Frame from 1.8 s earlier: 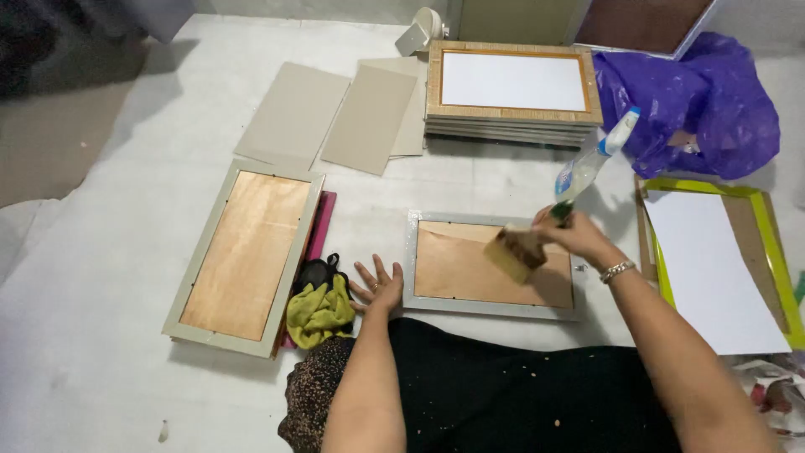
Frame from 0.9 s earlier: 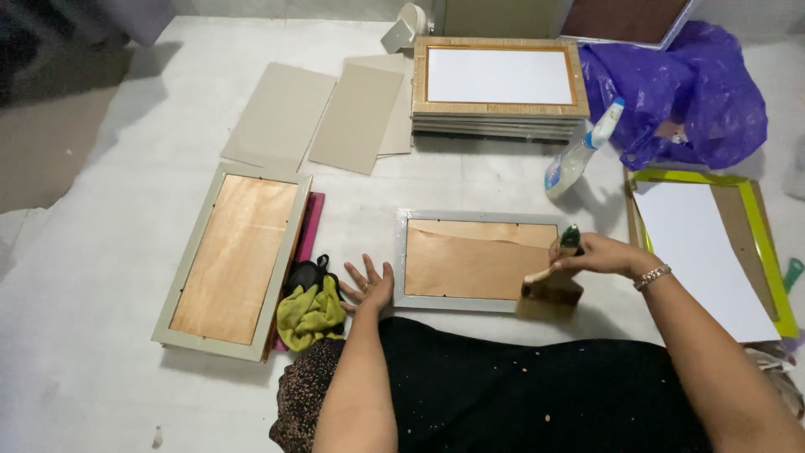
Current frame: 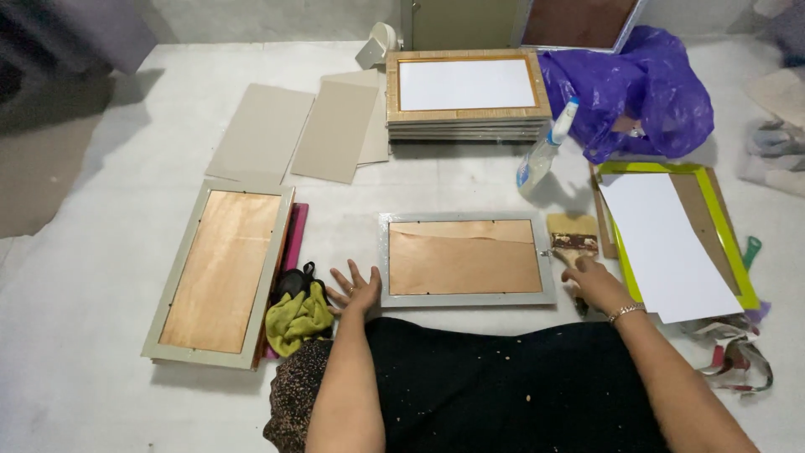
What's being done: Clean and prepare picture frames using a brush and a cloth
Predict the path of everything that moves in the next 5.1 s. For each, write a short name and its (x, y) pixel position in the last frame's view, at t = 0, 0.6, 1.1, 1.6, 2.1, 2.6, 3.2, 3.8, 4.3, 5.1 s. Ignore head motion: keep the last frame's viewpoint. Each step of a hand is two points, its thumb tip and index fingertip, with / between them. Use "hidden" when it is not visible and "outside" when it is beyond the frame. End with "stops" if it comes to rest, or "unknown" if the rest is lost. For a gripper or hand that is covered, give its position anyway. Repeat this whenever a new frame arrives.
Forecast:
gold picture frame with tulip print: (465, 258) (466, 262) (466, 259) (483, 270) (482, 254) (478, 249) (465, 259) stops
wide paintbrush with green-tipped handle: (577, 255) (583, 253) (583, 253) (583, 253) (583, 253) (583, 253) (583, 253) (583, 254) (594, 246) (568, 271)
left hand: (375, 265)/(350, 262) (396, 301)/(373, 291) (384, 284)/(373, 264) (371, 273)/(385, 269) (388, 260)/(382, 254) (383, 256)/(383, 253) (386, 266)/(381, 265) (393, 277)/(379, 265) (385, 275)/(353, 266) (390, 272)/(351, 265)
right hand: (573, 289)/(565, 277) (536, 290)/(550, 275) (547, 281)/(552, 262) (587, 265)/(580, 271) (566, 255)/(579, 242) (555, 252)/(571, 249) (538, 256)/(552, 246) (568, 283)/(588, 272) (595, 269)/(617, 256) (567, 262)/(577, 266)

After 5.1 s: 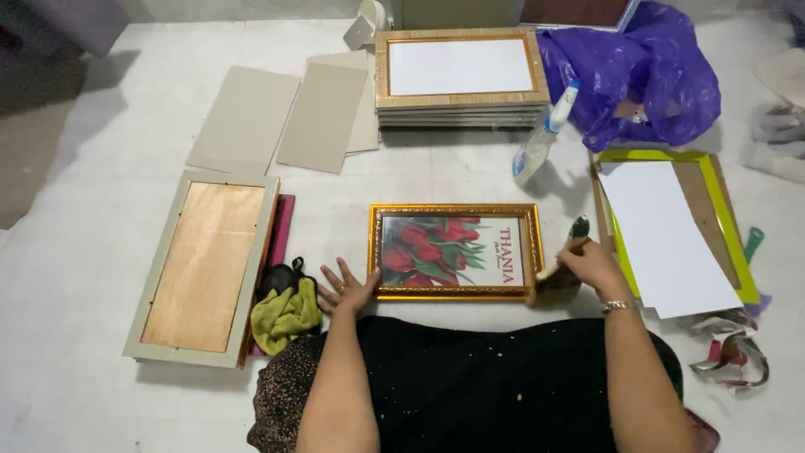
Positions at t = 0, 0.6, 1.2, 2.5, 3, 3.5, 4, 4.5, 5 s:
wide paintbrush with green-tipped handle: (558, 269) (551, 211) (467, 280) (361, 234) (357, 193) (344, 202) (494, 199) (384, 207) (516, 225)
left hand: (379, 266)/(339, 259) (379, 267)/(340, 259) (363, 263)/(340, 261) (348, 260)/(337, 257) (353, 260)/(340, 259) stops
right hand: (559, 256)/(570, 259) (565, 197)/(568, 203) (471, 282)/(469, 270) (385, 238)/(384, 227) (378, 195)/(380, 195) (368, 203)/(371, 207) (491, 180)/(497, 176) (386, 190)/(393, 188) (522, 206)/(534, 213)

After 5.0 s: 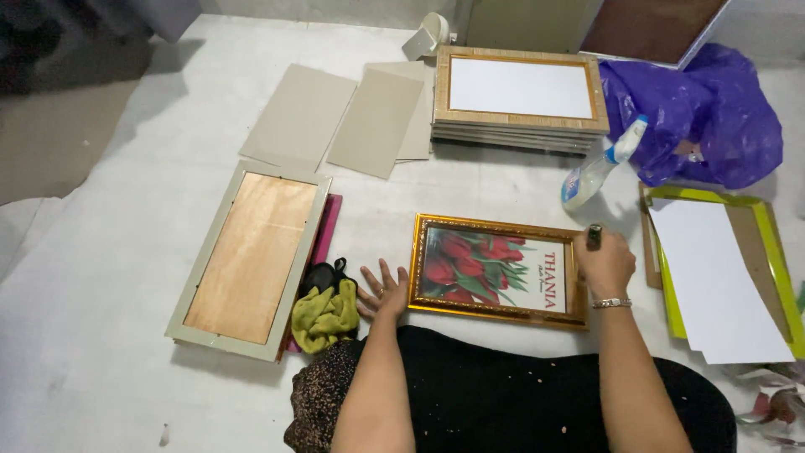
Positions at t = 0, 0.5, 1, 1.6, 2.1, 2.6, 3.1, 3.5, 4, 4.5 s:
wide paintbrush with green-tipped handle: (589, 254) (448, 229) (445, 269) (431, 266) (542, 294) (469, 281) (452, 266) (453, 233) (478, 231) (577, 273)
right hand: (582, 234)/(593, 242) (443, 222)/(443, 217) (438, 265)/(442, 256) (438, 265)/(440, 253) (546, 306)/(544, 290) (477, 292)/(472, 275) (448, 258)/(454, 252) (448, 221)/(454, 219) (485, 235)/(482, 222) (579, 262)/(583, 257)

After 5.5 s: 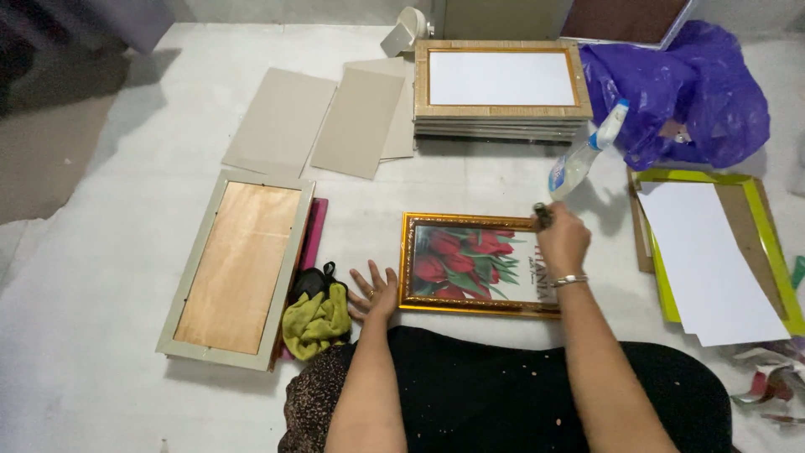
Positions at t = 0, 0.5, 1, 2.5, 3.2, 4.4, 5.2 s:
wide paintbrush with green-tipped handle: (545, 235) (420, 237) (587, 273) (435, 295) (578, 286) (482, 191) (407, 230)
right hand: (532, 217)/(545, 217) (424, 223)/(429, 221) (585, 230)/(583, 254) (439, 277)/(446, 271) (569, 266)/(571, 263) (485, 191)/(491, 186) (417, 226)/(422, 216)

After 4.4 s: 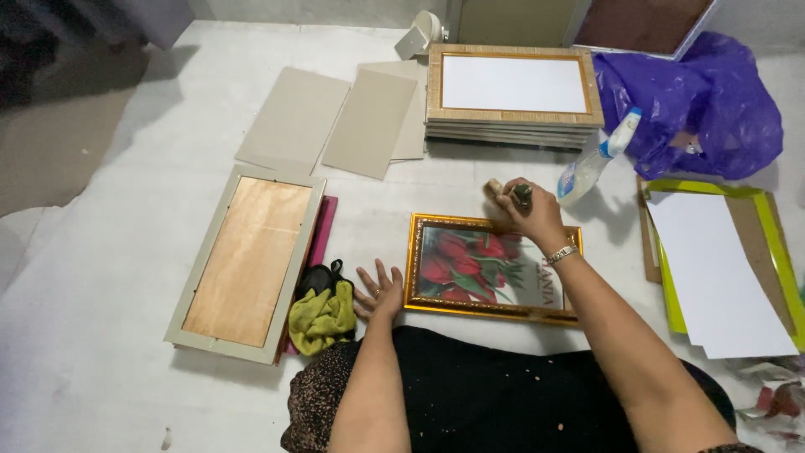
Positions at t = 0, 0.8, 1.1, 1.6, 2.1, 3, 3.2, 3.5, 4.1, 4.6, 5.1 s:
wide paintbrush with green-tipped handle: (506, 196) (434, 236) (432, 225) (624, 242) (635, 263) (628, 271) stops
clear spray bottle with blue nozzle: (591, 164) (591, 164) (591, 164) (591, 164) (591, 164) (593, 167) (607, 168) (635, 213) (581, 282) (630, 246) (599, 186)
right hand: (498, 199)/(503, 194) (428, 231)/(433, 221) (431, 212)/(436, 207) (675, 254)/(657, 255) (666, 295)/(646, 286) (586, 146)/(615, 142) (608, 153)/(629, 149) (655, 175)/(662, 153) (537, 275)/(550, 273) (600, 207)/(626, 191) (604, 168)/(624, 167)

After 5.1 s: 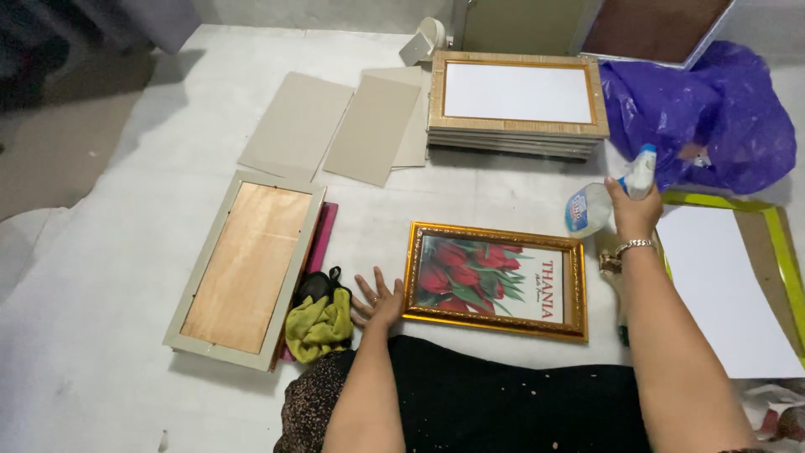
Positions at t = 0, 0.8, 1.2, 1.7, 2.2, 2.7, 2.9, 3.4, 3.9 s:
yellow-green cloth with black trim: (318, 318) (315, 323) (368, 296) (457, 315) (557, 267) (470, 279) (564, 283) (441, 287) (569, 291)
left hand: (399, 281)/(374, 270) (346, 310)/(334, 302) (388, 283)/(378, 268) (411, 273)/(445, 278) (407, 274)/(372, 267) (404, 277)/(374, 267) (404, 277)/(373, 267) (400, 282)/(372, 268) (405, 274)/(375, 266)
right hand: (609, 181)/(629, 180) (565, 319)/(563, 311) (543, 322)/(540, 314) (449, 323)/(455, 287) (527, 272)/(550, 250) (462, 298)/(458, 276) (553, 292)/(558, 275) (432, 311)/(428, 287) (566, 311)/(556, 290)

